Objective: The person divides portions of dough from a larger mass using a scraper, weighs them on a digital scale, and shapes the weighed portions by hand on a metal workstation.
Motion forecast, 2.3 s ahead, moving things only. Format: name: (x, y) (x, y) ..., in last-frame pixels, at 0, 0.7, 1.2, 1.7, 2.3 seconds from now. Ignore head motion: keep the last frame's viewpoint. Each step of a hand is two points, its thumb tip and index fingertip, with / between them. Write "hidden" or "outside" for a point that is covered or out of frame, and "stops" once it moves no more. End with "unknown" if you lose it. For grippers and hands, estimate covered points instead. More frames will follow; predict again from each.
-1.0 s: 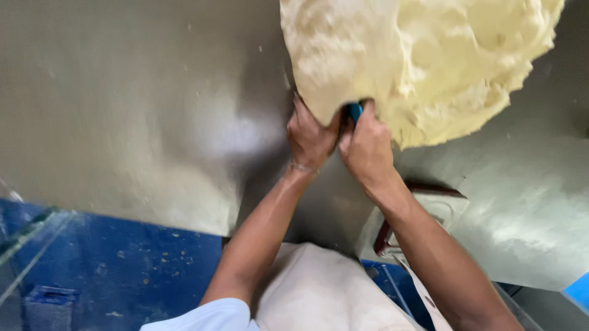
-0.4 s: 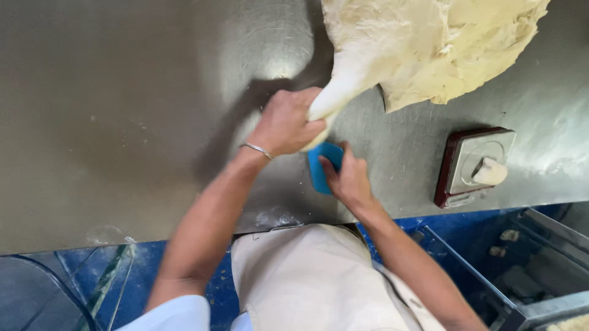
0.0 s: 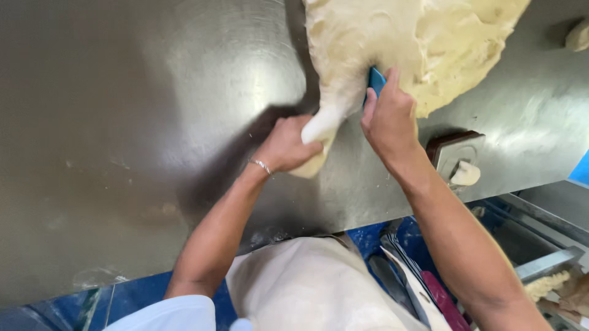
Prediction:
blue plastic dough scraper: (375, 83) (338, 123) (384, 62) (344, 165) (379, 89)
long strip of dough: (324, 127) (291, 101) (279, 119) (297, 151) (320, 146)
left hand: (319, 148)/(319, 131) (261, 151)/(259, 129) (341, 78)/(334, 35) (294, 188)/(290, 139) (358, 83)/(350, 40)
right hand: (372, 91)/(384, 72) (345, 114)/(357, 94) (379, 54)/(394, 33) (349, 149)/(362, 133) (383, 67)/(390, 51)

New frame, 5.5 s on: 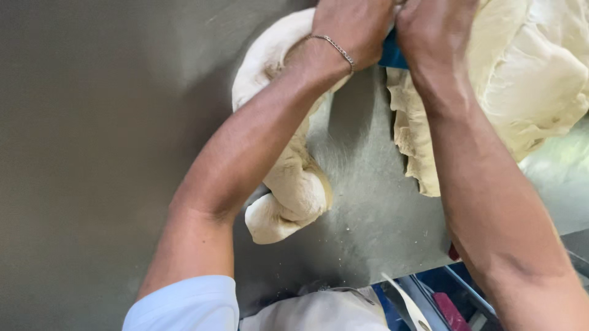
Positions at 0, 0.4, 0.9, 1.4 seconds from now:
blue plastic dough scraper: (394, 48) (448, 65) outside (413, 67)
long strip of dough: (281, 115) (318, 81) (267, 63) (281, 49)
left hand: (374, 25)/(378, 12) (369, 37)/(374, 4) (318, 27)/outside (283, 8)/outside
right hand: (422, 1)/(420, 5) (451, 43)/(486, 24) outside (415, 56)/(446, 30)

